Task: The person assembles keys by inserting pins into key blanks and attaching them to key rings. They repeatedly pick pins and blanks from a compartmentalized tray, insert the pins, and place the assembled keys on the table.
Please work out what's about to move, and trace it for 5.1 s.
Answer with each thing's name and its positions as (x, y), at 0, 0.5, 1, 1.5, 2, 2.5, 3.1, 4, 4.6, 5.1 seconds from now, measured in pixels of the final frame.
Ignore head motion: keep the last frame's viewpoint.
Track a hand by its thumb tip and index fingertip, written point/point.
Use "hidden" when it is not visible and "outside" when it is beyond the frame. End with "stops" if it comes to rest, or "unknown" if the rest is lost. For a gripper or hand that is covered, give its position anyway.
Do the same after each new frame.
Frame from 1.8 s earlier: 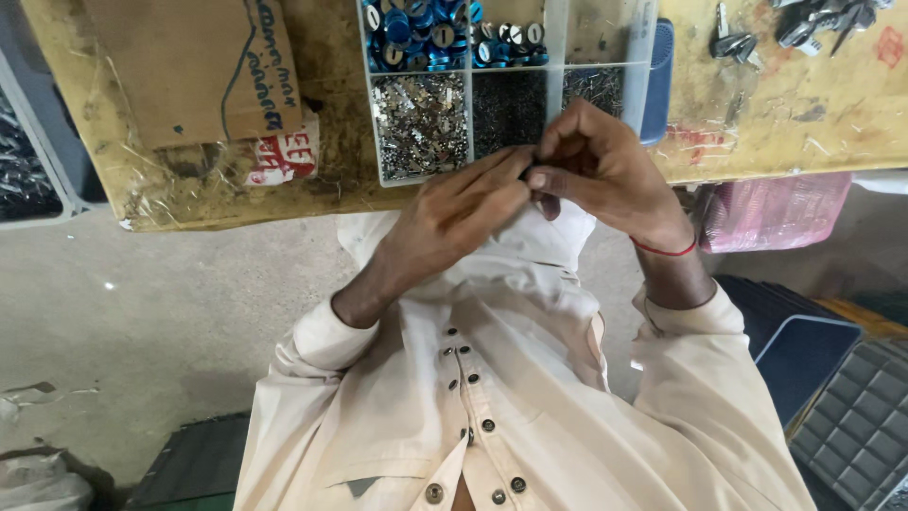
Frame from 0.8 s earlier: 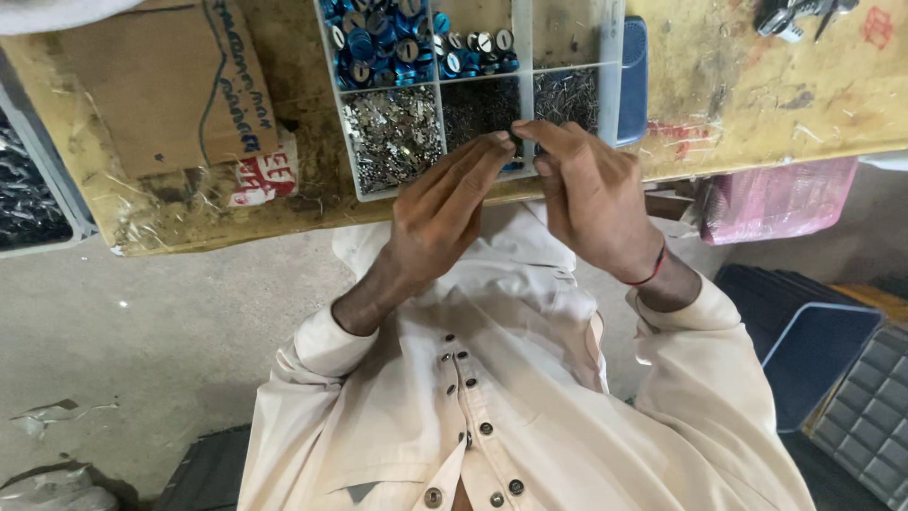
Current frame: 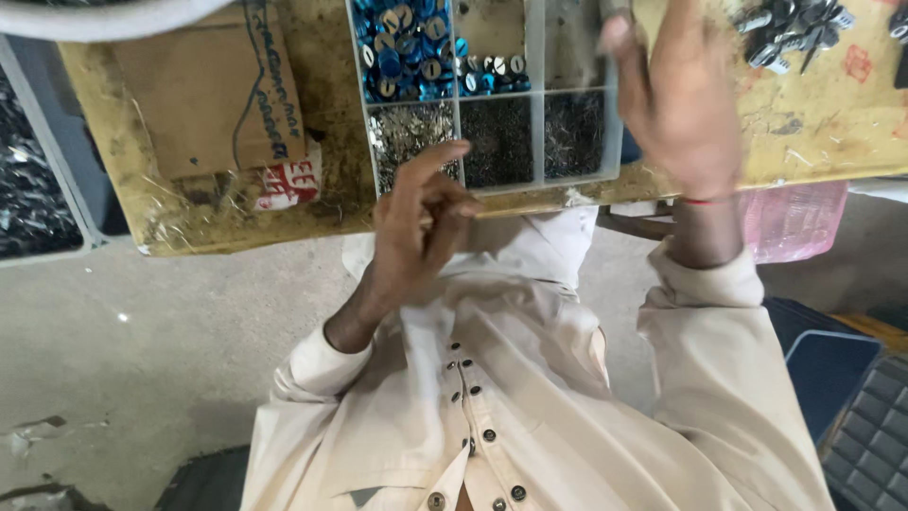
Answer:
left hand: (470, 197)/(454, 148) (457, 158)/(450, 130) (456, 154)/(453, 125) (448, 152)/(444, 125) (444, 152)/(435, 121) (420, 178)/(418, 159) (429, 168)/(419, 156) (422, 167)/(424, 158) (421, 167)/(415, 165) (418, 148)/(412, 144)
right hand: (613, 108)/(624, 69) (731, 458)/(765, 467) (695, 445)/(696, 429) (660, 447)/(647, 414) (658, 477)/(642, 437) (522, 199)/(522, 180) (511, 140)/(513, 126) (494, 153)/(502, 143) (503, 144)/(505, 133) (502, 138)/(507, 130)

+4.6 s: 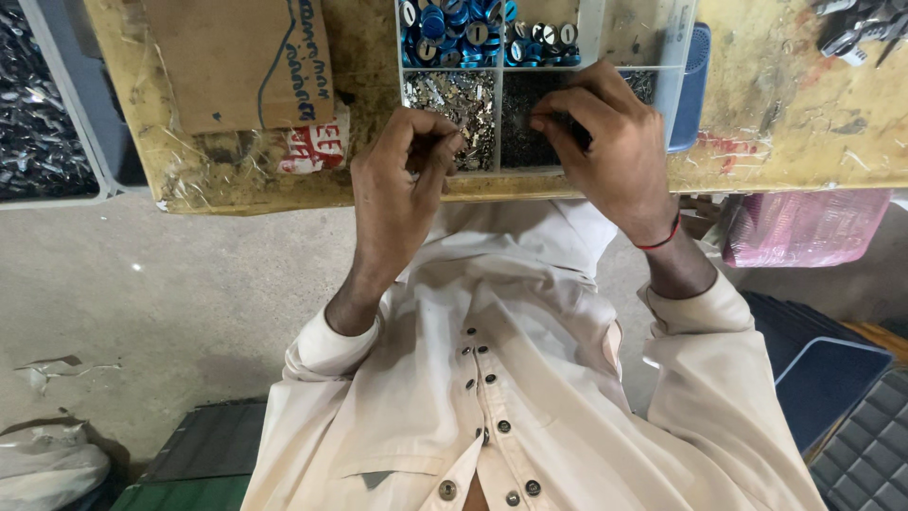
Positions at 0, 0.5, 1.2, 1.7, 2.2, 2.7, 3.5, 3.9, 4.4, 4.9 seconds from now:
small silver lock shutter: (463, 139) (464, 142) (466, 147) (486, 147) (551, 136) (547, 140) (544, 136) stops
left hand: (453, 139)/(447, 137) (451, 119)/(444, 114) (458, 138)/(441, 138) (479, 148)/(478, 134) (538, 143)/(540, 117) (535, 144)/(541, 128) (530, 141)/(534, 123) (533, 144)/(539, 123) (531, 147)/(536, 128) (528, 147)/(537, 131)
right hand: (543, 120)/(547, 109) (543, 114)/(550, 106) (545, 122)/(551, 114) (561, 116)/(563, 114) (567, 131)/(561, 130) (560, 134)/(557, 132) (562, 131)/(560, 128) (556, 136)/(555, 131) (554, 139)/(555, 139) (558, 136)/(560, 132)

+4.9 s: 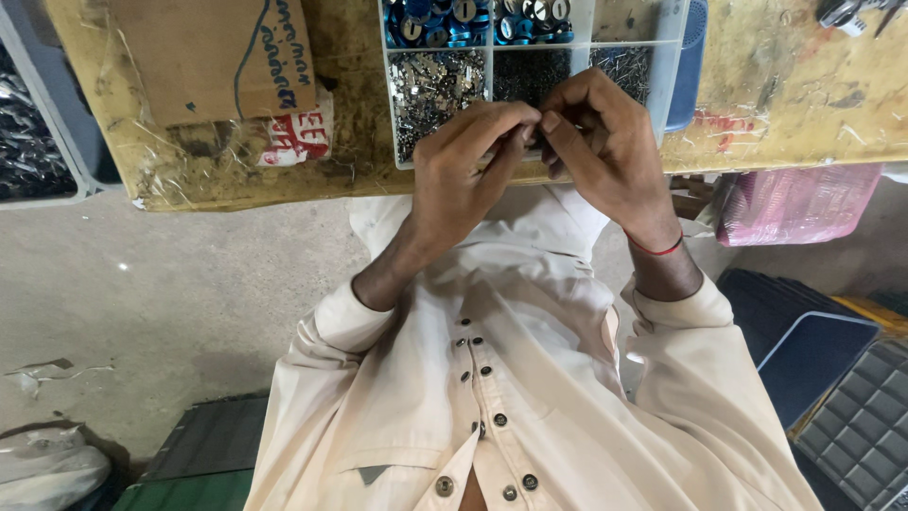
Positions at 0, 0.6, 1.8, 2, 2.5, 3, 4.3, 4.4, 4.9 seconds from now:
small silver lock shutter: (533, 117) (529, 111) hidden hidden (533, 131) (540, 145) (532, 130) (521, 123) (534, 141)
left hand: (521, 131)/(529, 114) (514, 120)/(517, 104) (514, 123)/(522, 107) (516, 123)/(523, 108) (517, 135)/(533, 116) (525, 147)/(535, 134) (520, 134)/(530, 125) (511, 127)/(521, 119) (522, 147)/(531, 133)
right hand: (551, 119)/(553, 115) (550, 113)/(553, 105) (559, 103)/(558, 97) (538, 116)/(544, 112) (543, 135)/(542, 128) (554, 140)/(567, 107) (636, 111)/(636, 105) (637, 102)/(639, 99) (552, 151)/(569, 145)

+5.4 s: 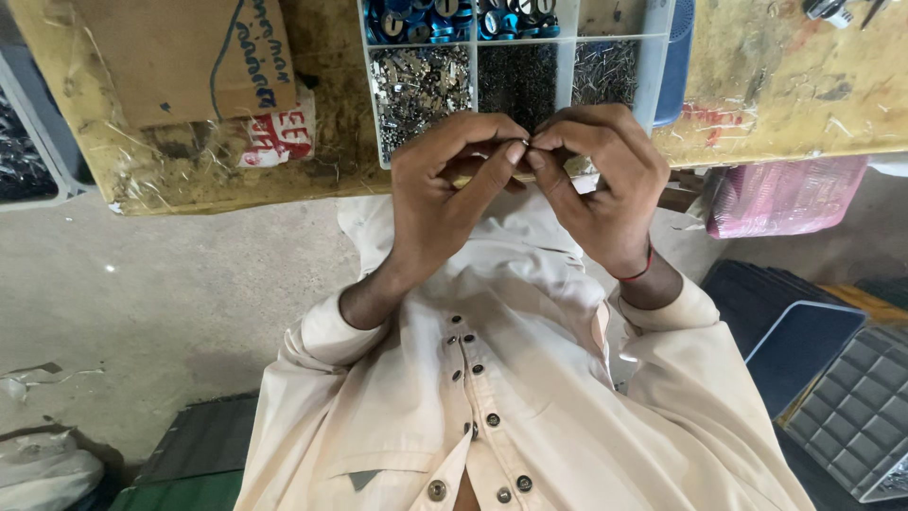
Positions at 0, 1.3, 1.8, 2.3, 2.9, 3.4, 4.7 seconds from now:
black-headed keys on a ring: hidden hidden hidden hidden (604, 163) hidden (750, 26)
metal lock cylinder: hidden hidden hidden hidden (570, 160) (574, 165) (552, 154)
small silver lock shutter: (525, 143) (532, 141) (527, 167) (528, 155) (551, 164) (550, 168) hidden
left hand: (511, 150)/(516, 136) (520, 144)/(528, 141) (516, 169)/(522, 163) (518, 155)/(527, 152) (536, 171)/(547, 154) (531, 173)/(538, 156) (529, 170)/(533, 169)

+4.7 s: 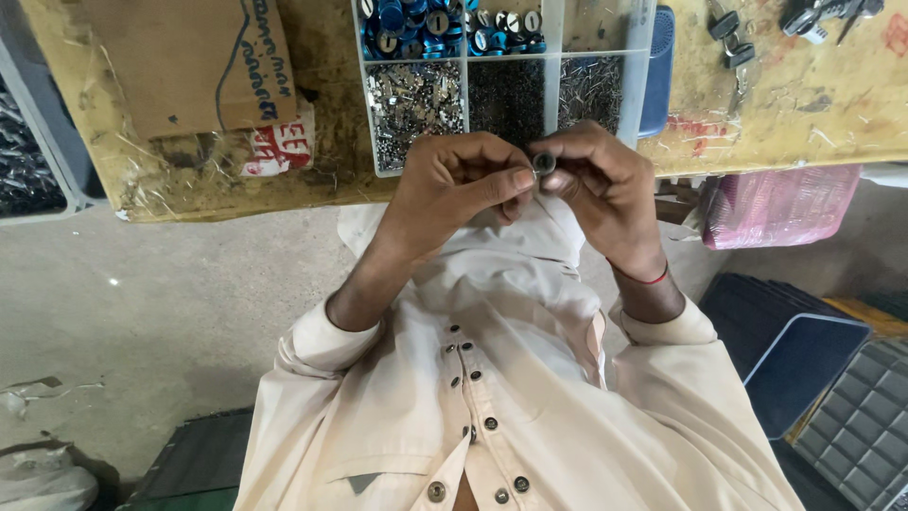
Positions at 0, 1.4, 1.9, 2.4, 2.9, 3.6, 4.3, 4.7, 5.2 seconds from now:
black-headed keys on a ring: (732, 44) (732, 44) (732, 44) (732, 44) (732, 44) (741, 40) (621, 119) (531, 177) hidden
metal lock cylinder: (543, 163) (503, 128) (506, 131) (528, 153) hidden hidden hidden hidden hidden
blue lock cap: hidden hidden (579, 18) (541, 149) (529, 164) (532, 155) hidden hidden hidden
left hand: (521, 179)/(525, 178) (492, 139)/(498, 139) (495, 148)/(498, 149) (515, 186)/(521, 170) (515, 199)/(524, 175) (514, 163)/(526, 131) (505, 187)/(525, 148) (523, 198)/(517, 176) (447, 135)/(449, 101)
right hand: (544, 177)/(546, 140) outside (594, 25)/(575, 9) (557, 152)/(543, 127) (547, 165)/(555, 149) (734, 24)/(757, 2) (578, 178)/(559, 121) (554, 198)/(559, 127) (629, 60)/(630, 30)

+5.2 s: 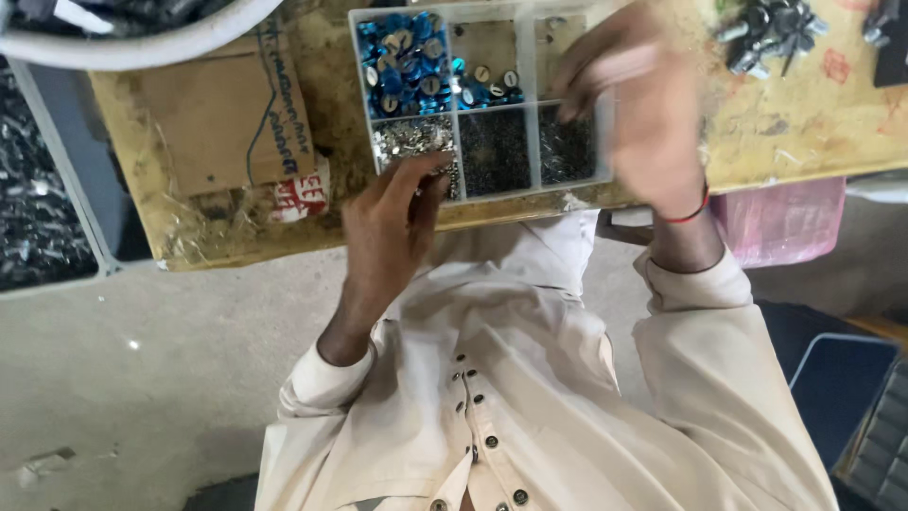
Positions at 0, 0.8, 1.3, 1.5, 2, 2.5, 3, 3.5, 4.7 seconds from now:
small silver lock shutter: hidden hidden hidden hidden (447, 181) (509, 185) (506, 206) (496, 189) (502, 213)
left hand: (444, 179)/(444, 150) (421, 183)/(420, 176) (432, 178)/(428, 168) (438, 180)/(438, 167) (441, 188)/(439, 174) (498, 192)/(497, 172) (497, 211)/(500, 197) (485, 192)/(492, 183) (495, 219)/(498, 207)
right hand: (595, 106)/(591, 82) (523, 153)/(529, 142) (515, 143)/(516, 133) (497, 156)/(493, 130) (496, 147)/(502, 134) (522, 180)/(511, 181) (515, 199)/(526, 168) (578, 143)/(584, 135) (518, 210)/(515, 206)

